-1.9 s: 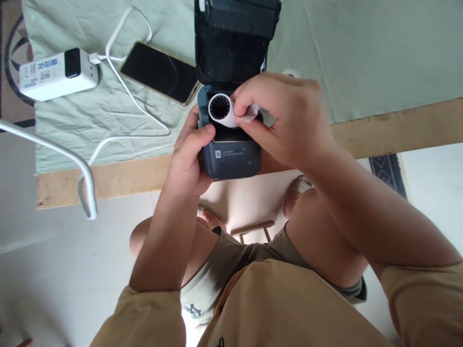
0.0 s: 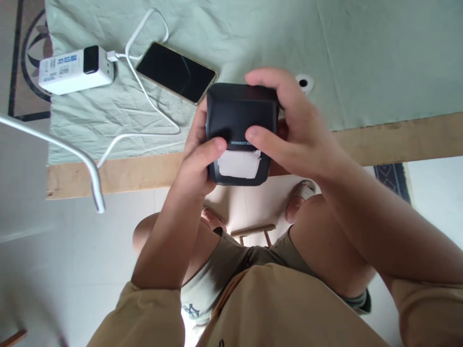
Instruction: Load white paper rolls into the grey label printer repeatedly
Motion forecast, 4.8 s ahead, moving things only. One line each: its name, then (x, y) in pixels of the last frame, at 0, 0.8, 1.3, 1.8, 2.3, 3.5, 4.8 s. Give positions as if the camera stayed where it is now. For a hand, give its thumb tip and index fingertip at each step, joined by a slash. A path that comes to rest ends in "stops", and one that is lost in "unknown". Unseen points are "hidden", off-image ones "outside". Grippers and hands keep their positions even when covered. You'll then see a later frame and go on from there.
thin white paper roll with wide black core: hidden hidden hidden hidden hidden (242, 113) (394, 36)
left hand: (227, 136)/(225, 97) (233, 132)/(239, 121) (234, 133)/(239, 120) (212, 109)/(235, 103) (210, 116)/(222, 111) (214, 114)/(226, 99) (221, 113)/(231, 98)
right hand: (248, 134)/(244, 86) (246, 144)/(250, 97) (245, 144)/(250, 96) (244, 136)/(253, 88) (245, 131)/(251, 66) (281, 47)/(278, 54) (325, 72)/(314, 46)

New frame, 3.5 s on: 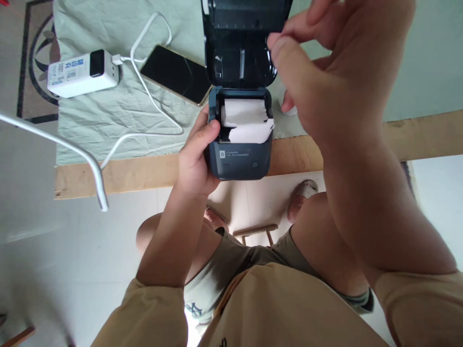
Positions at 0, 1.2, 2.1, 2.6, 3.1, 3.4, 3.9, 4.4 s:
thin white paper roll with wide black core: (245, 113) (396, 35) (360, 67) stops
white paper roll with narrow core: (303, 90) (303, 90) (306, 79) (267, 100) (258, 108) (250, 112) (251, 127) (252, 128)
left hand: (217, 114)/(228, 100) (223, 114)/(233, 99) (222, 111)/(234, 98) (231, 118)/(233, 102) (229, 116)/(234, 104) (229, 115)/(233, 102) (252, 142)/(231, 93) (252, 160)/(226, 90)
right hand: (283, 49)/(279, 55) (326, 72)/(315, 46) (305, 75)/(306, 55) (272, 122)/(263, 62) (268, 119)/(258, 106) (265, 111)/(253, 117) (286, 105)/(294, 68) (278, 112)/(267, 79)

